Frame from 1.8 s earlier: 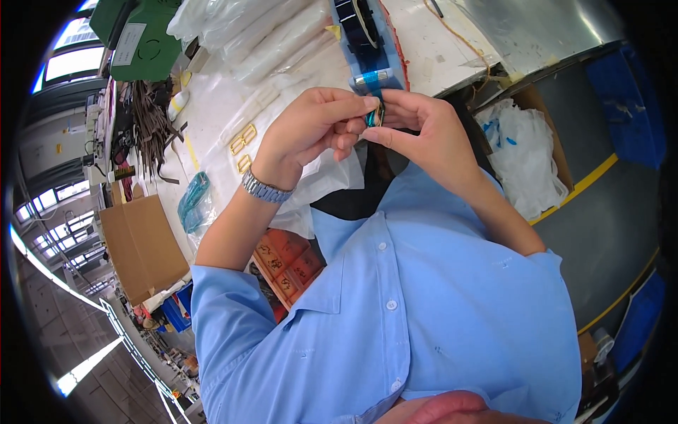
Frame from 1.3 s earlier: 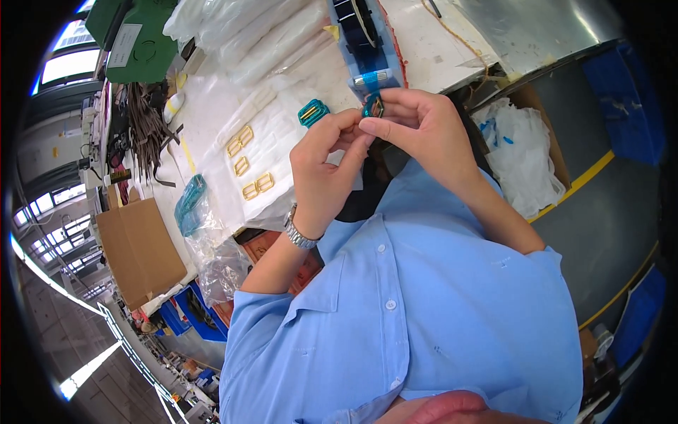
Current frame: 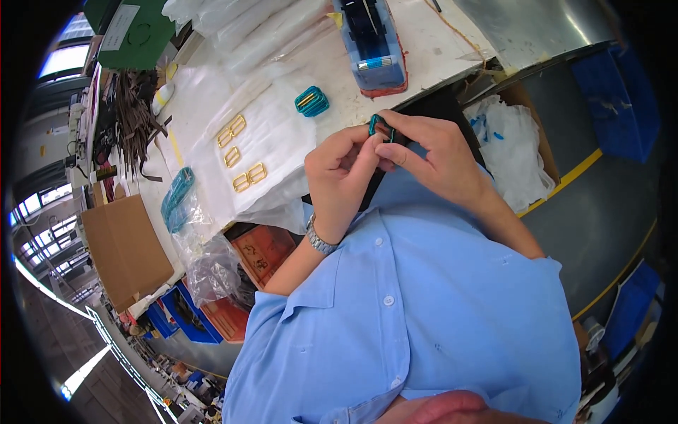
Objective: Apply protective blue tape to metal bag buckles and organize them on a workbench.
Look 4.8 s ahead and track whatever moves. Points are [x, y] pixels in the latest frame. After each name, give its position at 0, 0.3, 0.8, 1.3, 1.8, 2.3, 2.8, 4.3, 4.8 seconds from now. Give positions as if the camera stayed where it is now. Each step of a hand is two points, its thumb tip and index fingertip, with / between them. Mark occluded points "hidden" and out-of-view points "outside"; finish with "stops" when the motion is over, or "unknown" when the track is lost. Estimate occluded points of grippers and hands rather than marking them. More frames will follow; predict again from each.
metal buckle wrapped in blue tape: [381, 129] [372, 139] [370, 150] [342, 165] [279, 105] [301, 128] stops
gold metal bag buckle: [256, 173] [256, 173] [256, 173] [256, 173] [256, 173] [256, 173] hidden [362, 123] [382, 116]
left hand: [377, 139]/[379, 134] [361, 138]/[375, 139] [365, 138]/[368, 134] [360, 166]/[359, 139] [305, 109]/[291, 92] [327, 136]/[312, 116] [273, 157]/[268, 151] [356, 126]/[357, 129] [382, 111]/[381, 124]
right hand: [387, 141]/[385, 114] [399, 123]/[380, 118] [394, 142]/[387, 137] [373, 146]/[374, 150] [350, 151]/[333, 131] [358, 180]/[341, 158] [398, 145]/[389, 141] [397, 120]/[390, 123] [399, 131]/[383, 121]

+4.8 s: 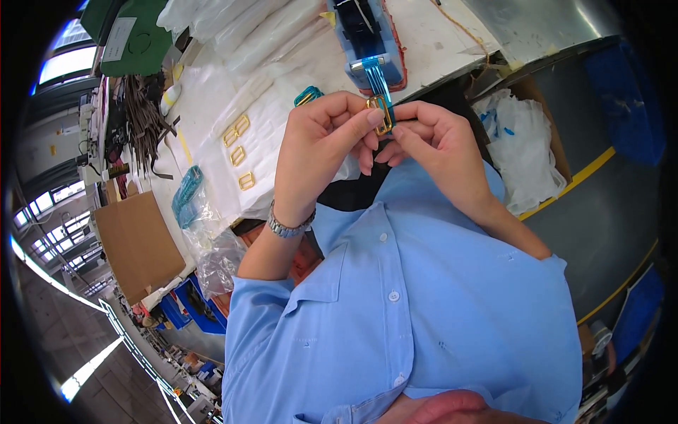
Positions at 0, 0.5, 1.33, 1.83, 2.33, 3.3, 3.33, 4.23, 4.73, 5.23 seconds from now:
gold metal bag buckle: [379, 116] [380, 110] [376, 105] [379, 97] [372, 93] [374, 103] [374, 103] [371, 89] [371, 91] [369, 109]
left hand: [378, 111]/[378, 124] [374, 103]/[378, 113] [370, 85]/[378, 102] [369, 101]/[369, 105] [376, 108]/[364, 97] [371, 94]/[374, 108] [371, 92]/[373, 108] [359, 69]/[350, 96] [359, 116]/[356, 101] [377, 129]/[370, 114]
right hand: [397, 130]/[382, 120] [392, 136]/[389, 96] [380, 127]/[373, 83] [382, 116]/[374, 83] [377, 107]/[364, 86] [385, 132]/[376, 115] [384, 131]/[375, 110] [369, 113]/[363, 79] [369, 113]/[364, 81] [373, 114]/[369, 98]

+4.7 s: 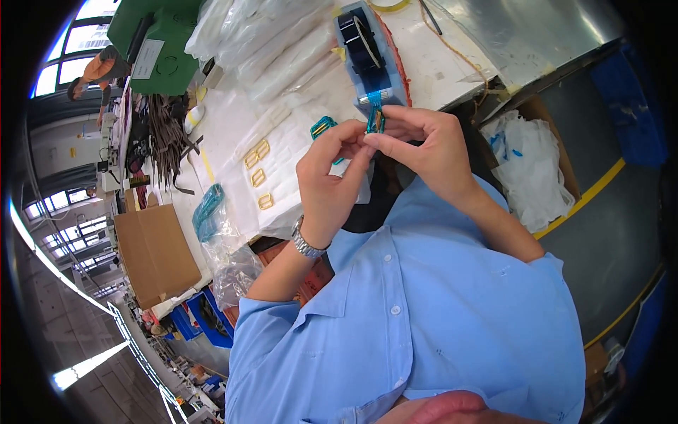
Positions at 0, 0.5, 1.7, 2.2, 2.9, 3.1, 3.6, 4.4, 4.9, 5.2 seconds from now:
gold metal bag buckle: [376, 121] [377, 137] [386, 134] [383, 126] [390, 156] [392, 163] [383, 178] [375, 175] [384, 184] [376, 162]
left hand: [367, 143]/[364, 130] [383, 155]/[376, 142] [389, 151]/[384, 146] [379, 127]/[384, 127] [383, 153]/[389, 162] [379, 161]/[386, 174] [372, 171]/[376, 185] [369, 177]/[365, 174] [380, 178]/[372, 174] [378, 176]/[364, 157]
right hand: [375, 141]/[370, 111] [379, 142]/[376, 127] [383, 142]/[379, 133] [392, 133]/[382, 117] [396, 157]/[389, 151] [399, 146]/[392, 158] [385, 165]/[381, 170] [382, 168]/[383, 175] [389, 170]/[391, 181] [389, 155]/[390, 168]

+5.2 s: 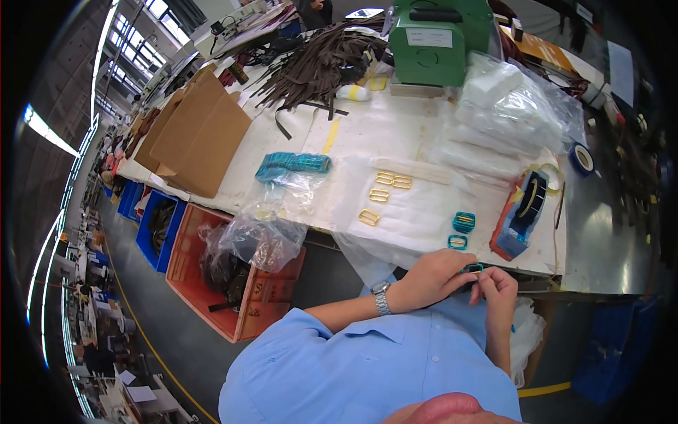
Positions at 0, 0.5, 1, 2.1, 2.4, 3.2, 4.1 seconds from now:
gold metal bag buckle: [474, 270] [470, 268] [459, 265] [473, 290] [477, 285] [471, 289] [401, 204]
left hand: [469, 279]/[472, 261] [464, 280]/[470, 261] [459, 275]/[462, 254] [473, 296]/[477, 281] [474, 294]/[478, 280] [462, 291]/[469, 283] [395, 212]/[401, 194]
right hand: [482, 272]/[475, 280] [479, 269]/[473, 276] [473, 268]/[467, 267] outside outside outside [453, 299]/[445, 299]

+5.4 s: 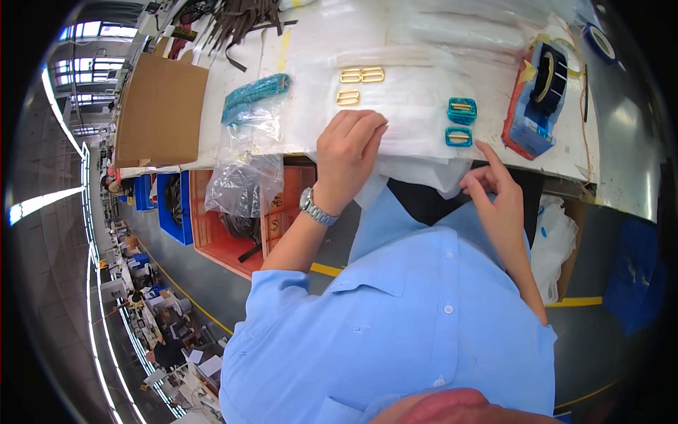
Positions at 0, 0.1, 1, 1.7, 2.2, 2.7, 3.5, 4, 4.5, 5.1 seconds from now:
gold metal bag buckle: [351, 127] [351, 127] [407, 118] [493, 142] [513, 157] [517, 162] [512, 155] [515, 151] [526, 148] [522, 165]
left hand: [385, 131]/[384, 123] [349, 129]/[348, 125] [396, 121]/[402, 121] [486, 143]/[488, 145] [511, 156]/[507, 160] [519, 158]/[513, 162] [509, 144]/[508, 151] [510, 135]/[509, 146] [521, 145]/[516, 155] [507, 166]/[513, 167]
right hand: [470, 181]/[476, 144] [476, 186]/[476, 156] [570, 165]/[563, 145] [542, 126]/[546, 140] [518, 179]/[512, 184] unknown

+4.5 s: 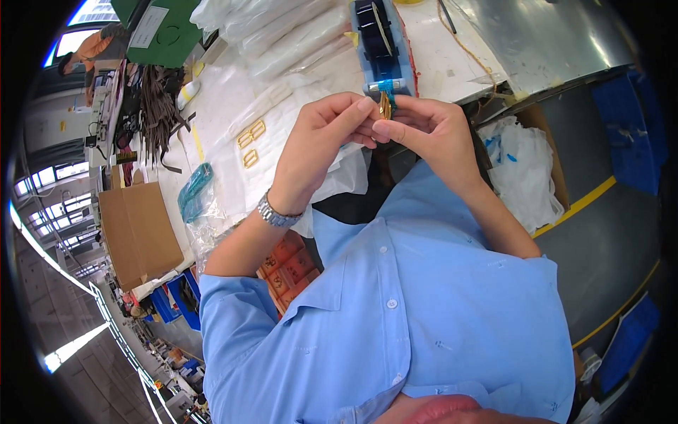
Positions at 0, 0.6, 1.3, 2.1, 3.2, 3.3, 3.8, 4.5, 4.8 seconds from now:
gold metal bag buckle: [386, 106] [393, 123] [386, 113] [384, 120] [383, 114] [383, 114] [385, 115] [386, 107] [395, 122]
left hand: [377, 107]/[386, 117] [382, 134]/[383, 132] [382, 113]/[388, 114] [379, 109]/[381, 119] [365, 95]/[374, 113] [368, 95]/[375, 113] [354, 116]/[355, 116] [381, 126]/[378, 124] [398, 138]/[394, 139]
right hand: [380, 127]/[374, 105] [386, 132]/[379, 130] [393, 129]/[382, 108] [383, 135]/[371, 121] [380, 131]/[377, 105] [380, 131]/[378, 105] [382, 131]/[386, 102] [383, 115]/[377, 110] [393, 124]/[388, 136]

